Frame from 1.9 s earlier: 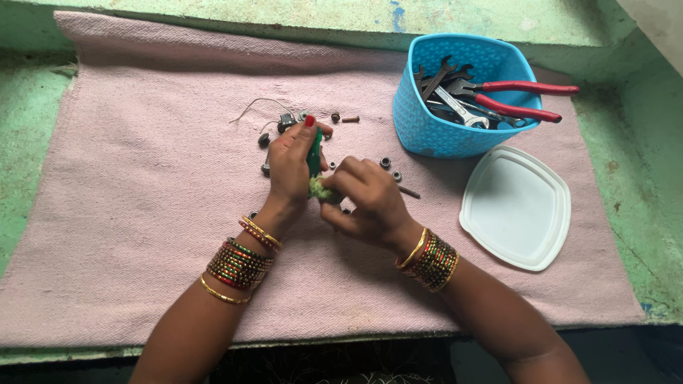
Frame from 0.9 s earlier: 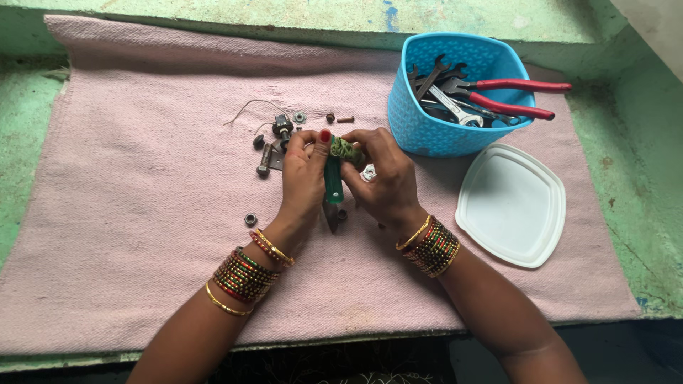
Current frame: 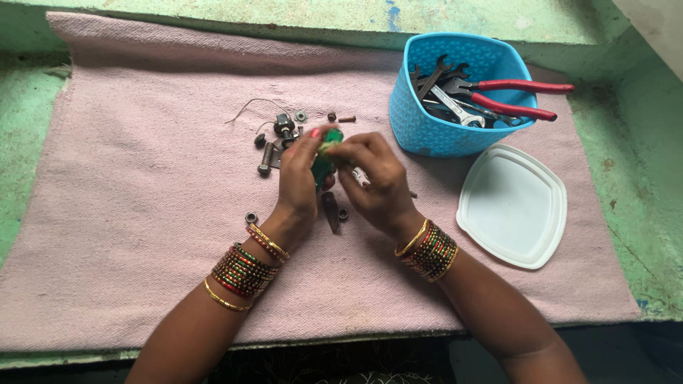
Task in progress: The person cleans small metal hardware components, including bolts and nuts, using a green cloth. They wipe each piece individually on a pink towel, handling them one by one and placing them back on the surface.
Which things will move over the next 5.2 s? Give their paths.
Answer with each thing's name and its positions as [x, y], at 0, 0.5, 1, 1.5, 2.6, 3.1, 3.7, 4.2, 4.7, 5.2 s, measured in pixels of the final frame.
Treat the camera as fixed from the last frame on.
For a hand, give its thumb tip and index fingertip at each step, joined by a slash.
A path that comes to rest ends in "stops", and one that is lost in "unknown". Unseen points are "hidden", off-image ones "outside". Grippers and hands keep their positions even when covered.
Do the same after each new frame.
green-handled screwdriver: [323, 162] [326, 166] [326, 169] [322, 167] [322, 167] [315, 154] [311, 155] [311, 156] [310, 158] [314, 164]
small green cloth: [329, 150] [339, 145] [338, 146] [334, 145] [335, 142] [312, 168] [307, 182] [308, 181] [313, 168] [322, 154]
left hand: [310, 133]/[333, 128] [293, 129]/[341, 130] [293, 133]/[338, 130] [306, 128]/[335, 130] [301, 128]/[334, 136] [278, 125]/[318, 127] [273, 121]/[317, 125] [269, 127]/[319, 126] [269, 133]/[319, 126] [271, 138]/[323, 128]
right hand: [335, 168]/[330, 150] [343, 158]/[343, 142] [345, 156]/[346, 143] [341, 159]/[340, 142] [343, 154]/[342, 141] [324, 179]/[322, 165] [318, 195]/[312, 179] [318, 192]/[312, 177] [323, 181]/[319, 165] [332, 168]/[327, 153]

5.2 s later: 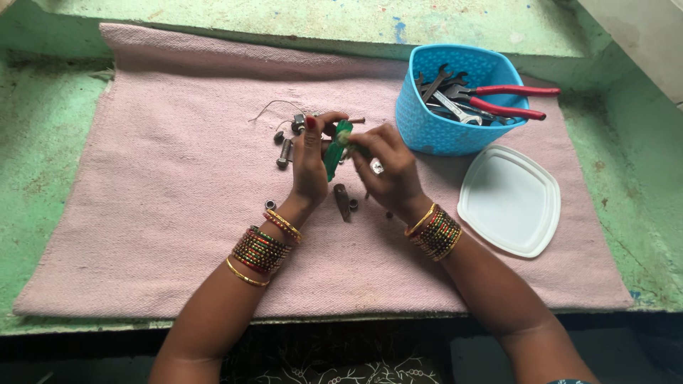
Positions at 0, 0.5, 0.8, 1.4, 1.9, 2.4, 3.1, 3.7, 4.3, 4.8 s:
green-handled screwdriver: [336, 149] [336, 152] [329, 142] [329, 143] [336, 149] [339, 148] [342, 146] [344, 138] [353, 137] [345, 142]
small green cloth: [345, 140] [350, 139] [323, 169] [325, 167] [333, 156] [333, 156] [336, 155] [343, 147] [351, 141] [344, 151]
left hand: [302, 123]/[344, 120] [304, 127]/[349, 123] [290, 115]/[337, 116] [292, 115]/[337, 117] [302, 123]/[344, 123] [304, 122]/[348, 122] [307, 119]/[351, 121] [328, 135]/[348, 120] [344, 144]/[354, 125] [335, 133]/[351, 126]
right hand: [352, 153]/[349, 138] [357, 149]/[356, 136] [334, 180]/[329, 166] [334, 178]/[331, 165] [340, 169]/[339, 154] [341, 170]/[341, 154] [344, 166]/[343, 154] [348, 159]/[349, 148] [354, 151]/[356, 142] [344, 161]/[347, 151]

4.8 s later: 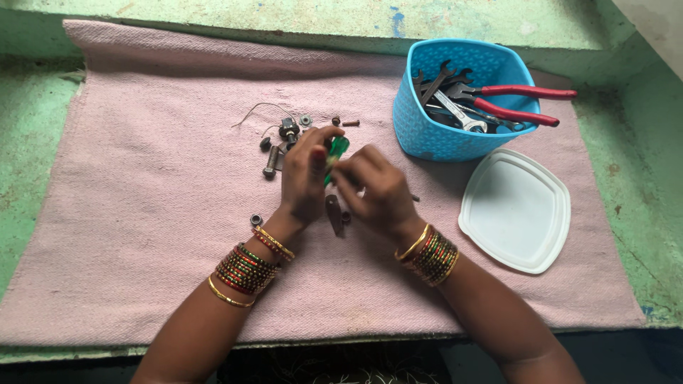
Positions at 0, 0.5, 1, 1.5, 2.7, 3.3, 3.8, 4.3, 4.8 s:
green-handled screwdriver: [334, 156] [332, 161] [325, 157] [326, 158] [332, 169] [324, 166] [328, 168] [332, 171] [323, 151]
small green cloth: [333, 165] [351, 138] [314, 182] [320, 175] [348, 140] [328, 161] [328, 155] [336, 152] [348, 172]
left hand: [321, 150]/[342, 136] [328, 137]/[346, 128] [295, 123]/[337, 131] [283, 127]/[335, 135] [335, 141]/[348, 136] [325, 135]/[342, 133] [321, 134]/[342, 135] [326, 137]/[346, 141] [302, 121]/[312, 116]
right hand: [333, 176]/[337, 166] [360, 147]/[363, 138] [325, 195]/[323, 182] [329, 186]/[331, 175] [358, 150]/[362, 138] [338, 172]/[337, 161] [336, 171]/[336, 157] [345, 165]/[346, 153] [353, 163]/[347, 158]

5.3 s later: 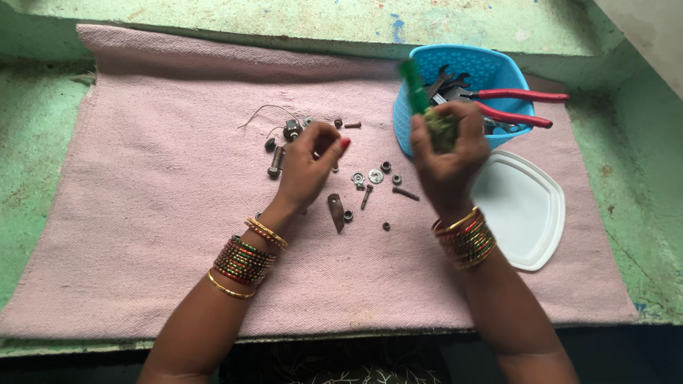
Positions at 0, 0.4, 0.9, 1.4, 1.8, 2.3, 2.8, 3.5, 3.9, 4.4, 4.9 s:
green-handled screwdriver: [416, 91] [428, 101] [442, 113] stops
small green cloth: [441, 128] [459, 118] [383, 171] [402, 182] [366, 179] [380, 158] [376, 138] [347, 139] [367, 156] [348, 139] [364, 175]
long thin rusty bolt: [406, 193] [406, 193] hidden hidden hidden [353, 156] [337, 137] hidden hidden hidden hidden
left hand: [350, 142]/[342, 145] [356, 172]/[343, 171] [340, 145]/[330, 151] [351, 149]/[339, 156] [353, 154]/[344, 161] [358, 168]/[354, 149] [342, 145]/[347, 139] [348, 157]/[348, 153] [346, 163]/[351, 149] [342, 151]/[350, 150] [346, 157]/[349, 147]
right hand: [417, 118]/[439, 115] [432, 106]/[455, 109] [374, 181]/[376, 167] [408, 186]/[401, 178] [357, 189]/[356, 173] [358, 156]/[364, 151] [374, 138]/[369, 136] [351, 141]/[352, 138] [360, 146]/[361, 154] [353, 144]/[350, 131] [358, 146]/[359, 169]

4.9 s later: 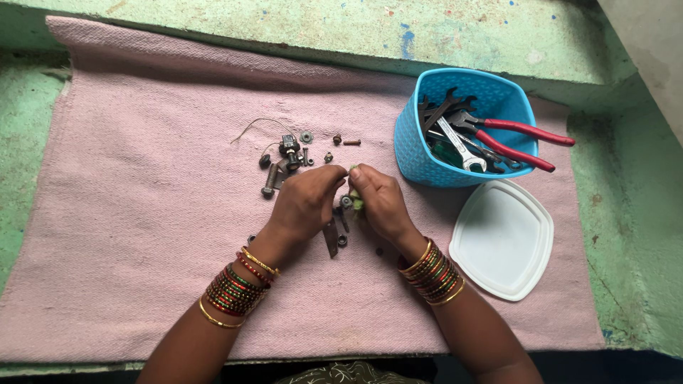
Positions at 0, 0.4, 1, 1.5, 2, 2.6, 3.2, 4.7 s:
small green cloth: [356, 199] [367, 169] [352, 187] [377, 197] [359, 176] [354, 198] [353, 199] [351, 165]
long thin rusty bolt: hidden [340, 169] [347, 176] [353, 182] [344, 171] [343, 168] [342, 165] [348, 179]
left hand: [339, 181]/[343, 173] [340, 177]/[339, 167] [342, 182]/[344, 175] [337, 186]/[349, 175] [339, 178]/[342, 168] [340, 188]/[349, 176] [337, 173]/[338, 165] [352, 192]/[350, 156]
right hand: [352, 170]/[352, 192] [370, 158]/[357, 155] [349, 171]/[356, 177] [365, 167]/[370, 193] [355, 176]/[353, 163] [359, 168]/[360, 191] [357, 168]/[348, 185] [358, 168]/[355, 156]

